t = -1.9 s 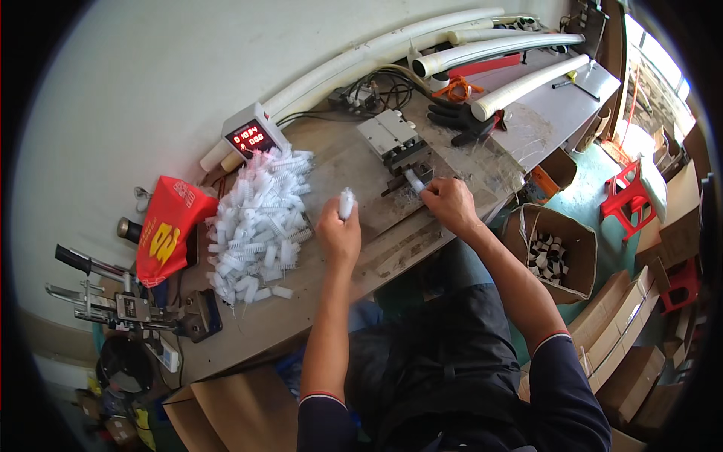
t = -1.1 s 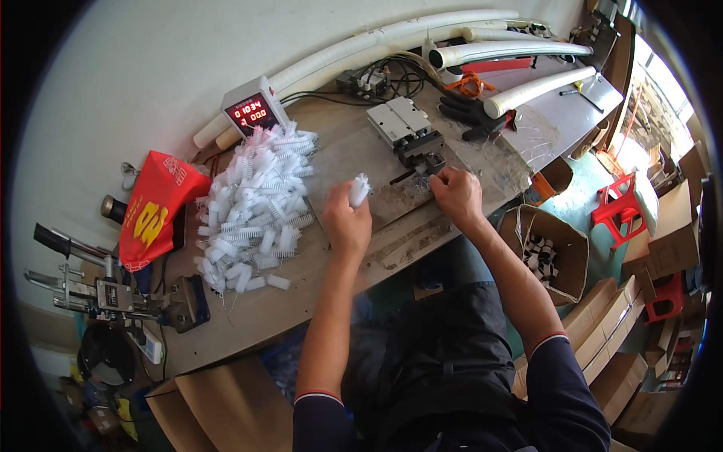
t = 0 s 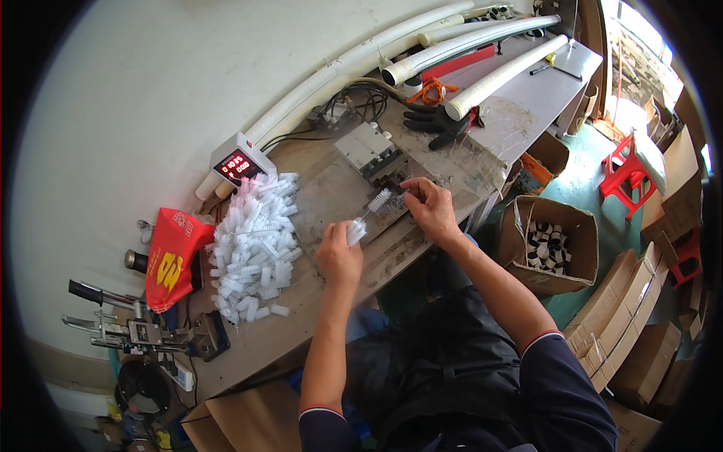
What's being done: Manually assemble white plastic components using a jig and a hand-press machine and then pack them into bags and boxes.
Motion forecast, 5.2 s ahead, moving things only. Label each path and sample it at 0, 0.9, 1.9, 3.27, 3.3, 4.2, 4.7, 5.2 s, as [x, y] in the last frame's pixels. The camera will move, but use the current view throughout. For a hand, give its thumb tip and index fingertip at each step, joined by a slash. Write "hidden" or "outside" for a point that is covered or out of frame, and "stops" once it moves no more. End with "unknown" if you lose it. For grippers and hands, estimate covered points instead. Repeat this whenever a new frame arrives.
bunch of white bristle brushes: [356, 232] [384, 238] [200, 347] [197, 344] [198, 343] [196, 346] [197, 346] [206, 409]
small white bristle brush: [380, 200] [391, 219] hidden hidden hidden hidden hidden hidden
hand-press lever with black grip: [86, 292] [86, 292] [86, 292] [154, 275] [158, 274] [183, 289] [181, 288] [85, 286]
left hand: [352, 234]/[351, 225] [383, 238]/[383, 227] [206, 347]/[208, 342] [205, 342]/[206, 337] [205, 342]/[206, 337] [205, 345]/[205, 340] [205, 346]/[206, 341] [215, 407]/[214, 403]
right hand: [408, 196]/[407, 187] [398, 213]/[392, 211] [254, 232]/[259, 231] [150, 262]/[157, 249] [159, 265]/[164, 252] [194, 287]/[205, 278] [192, 285]/[207, 273] [251, 256]/[244, 243]

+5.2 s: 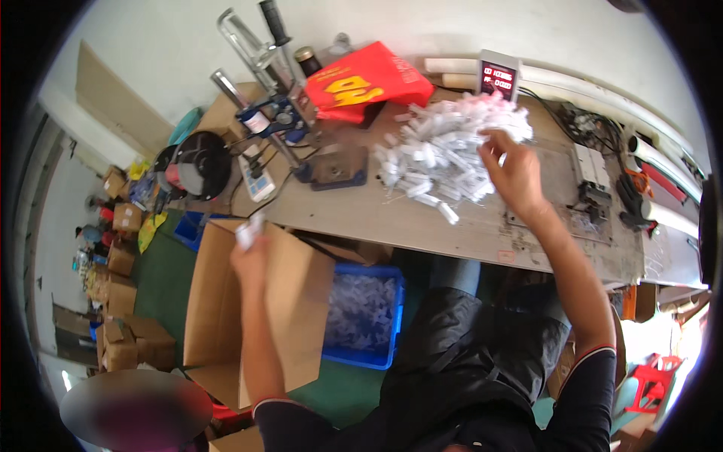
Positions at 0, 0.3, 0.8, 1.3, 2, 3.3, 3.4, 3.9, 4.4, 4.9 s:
bunch of white bristle brushes: [249, 232] [222, 301] hidden hidden hidden hidden hidden hidden hidden hidden
small white bristle brush: [448, 212] [448, 212] [453, 210] [518, 225] [532, 241] [589, 219] [590, 216] stops
left hand: [260, 237]/[262, 233] [216, 302]/[204, 296] [282, 258]/[276, 248] [470, 221]/[476, 200] [513, 261]/[514, 257] [525, 201]/[525, 197] [537, 197]/[537, 193] [537, 191]/[537, 187] stops
right hand: [482, 151]/[482, 137] [464, 222]/[465, 212] [454, 216]/[459, 208] [511, 222]/[512, 221] [519, 258]/[519, 255] [584, 234]/[584, 238] [585, 232]/[584, 236] [585, 230]/[585, 235] [586, 229]/[585, 234] [589, 218]/[586, 231]

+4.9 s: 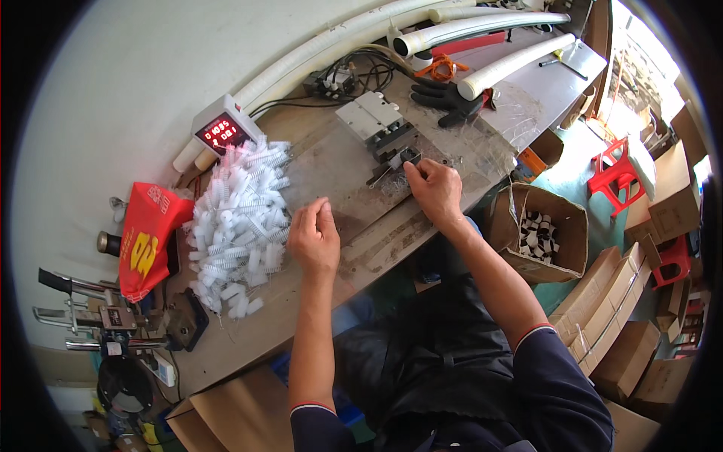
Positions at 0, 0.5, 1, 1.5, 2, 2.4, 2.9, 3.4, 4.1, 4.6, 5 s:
small white bristle brush: [398, 167] [391, 170] [384, 172] [395, 180] [391, 189] [394, 192] [390, 194] [363, 186] [282, 274] [238, 316] [299, 271]
left hand: [325, 205]/[323, 201] [382, 185]/[371, 180] [369, 198]/[368, 190] [377, 203]/[376, 198] [381, 201]/[379, 196] [389, 204]/[386, 198] [392, 203]/[390, 201] [360, 196]/[361, 199] [289, 275]/[291, 269] [241, 318]/[235, 319] [315, 269]/[311, 266]
right hand: [409, 165]/[418, 177] [407, 165]/[417, 179] [412, 161]/[414, 171] [406, 169]/[404, 173] [399, 179]/[398, 184] [398, 188]/[399, 192] [394, 191]/[398, 191] [395, 180]/[388, 182] [404, 177]/[397, 178] [400, 179]/[394, 181] [358, 244]/[357, 240]

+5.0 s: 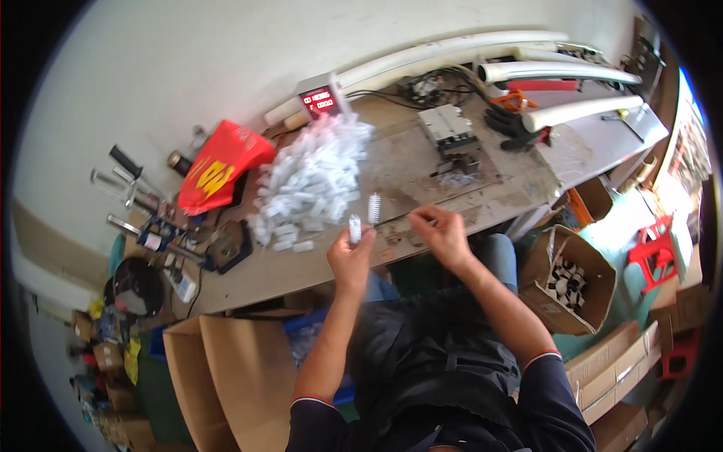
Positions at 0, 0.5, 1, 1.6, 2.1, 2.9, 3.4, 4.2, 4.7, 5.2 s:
small white bristle brush: [355, 228] [424, 212] [400, 170] [411, 172] [408, 172] [420, 176] [432, 186] [434, 209] [446, 209] [350, 232]
small white bristle brush: [374, 208] [457, 186] [466, 173] [469, 171] [468, 170] [460, 169] [454, 168] [454, 175] [445, 183] hidden
left hand: [369, 231]/[366, 228] [435, 217]/[432, 213] [407, 172]/[403, 168] [412, 172]/[409, 167] [410, 169]/[406, 165] [423, 174]/[418, 169] [425, 191]/[430, 180] [427, 193]/[428, 188] [430, 196]/[435, 188] [351, 226]/[346, 216]
right hand: [412, 219]/[412, 217] [461, 201]/[458, 204] [472, 184]/[475, 187] [474, 181]/[478, 185] [473, 179]/[477, 183] [468, 173]/[473, 182] [473, 169]/[475, 178] [462, 174]/[460, 179] [454, 181]/[451, 180] [456, 183]/[452, 179]

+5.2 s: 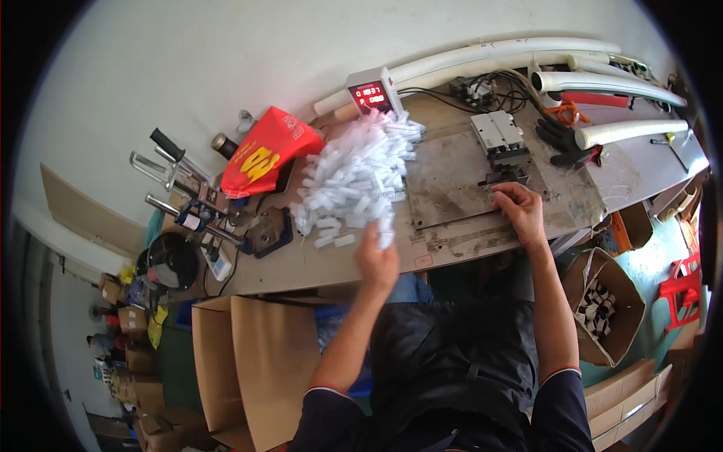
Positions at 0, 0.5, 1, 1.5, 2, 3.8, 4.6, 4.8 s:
small white bristle brush: [385, 235] [345, 247] [391, 234] [451, 224] [442, 167] [455, 169] [477, 185] [454, 185]
small white bristle brush: [345, 241] [348, 235] [418, 222] [475, 215] [505, 185] hidden [498, 175] [480, 166]
left hand: [387, 229]/[383, 218] [334, 251]/[336, 241] [414, 243]/[408, 237] [478, 234]/[468, 231] [450, 170]/[447, 171] [455, 175]/[450, 172] [471, 191]/[472, 184] [462, 192]/[463, 189]
right hand: [496, 195]/[492, 190] [491, 196]/[489, 194] [440, 232]/[439, 230] [479, 226]/[475, 233] [512, 199]/[515, 202] [511, 188]/[516, 195] [509, 185]/[512, 192] [517, 181]/[517, 187]

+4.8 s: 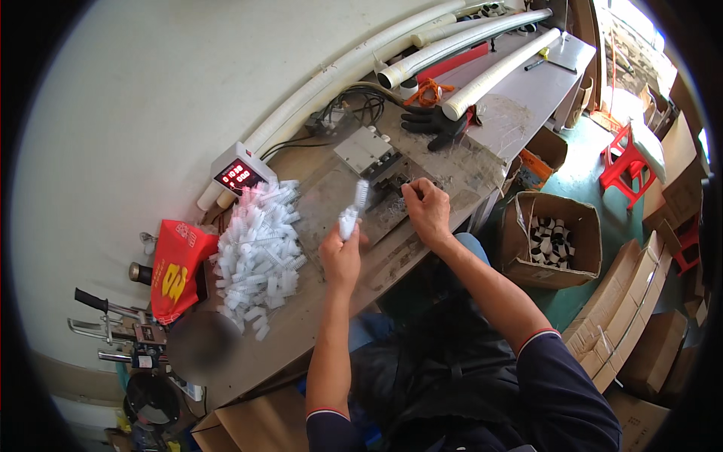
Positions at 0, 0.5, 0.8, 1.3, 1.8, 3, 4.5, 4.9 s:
small white bristle brush: [347, 223] [363, 233] [391, 223] [300, 288] [306, 283] [329, 215] [349, 215] [376, 210]
small white bristle brush: [361, 193] [381, 209] hidden hidden hidden hidden hidden hidden
small white bristle brush: hidden hidden hidden hidden [304, 257] [399, 193] hidden hidden
left hand: [356, 226]/[357, 222] [364, 236]/[362, 236] [383, 233]/[380, 221] [304, 284]/[291, 281] [315, 281]/[306, 278] [337, 213]/[329, 212] [351, 217]/[342, 215] [366, 219]/[366, 205]
right hand: [405, 187]/[409, 191] [389, 202]/[387, 200] [393, 203]/[390, 204] [387, 213]/[384, 206] [386, 216]/[385, 214] [411, 204]/[415, 205] [397, 199]/[407, 205] [395, 198]/[405, 204]

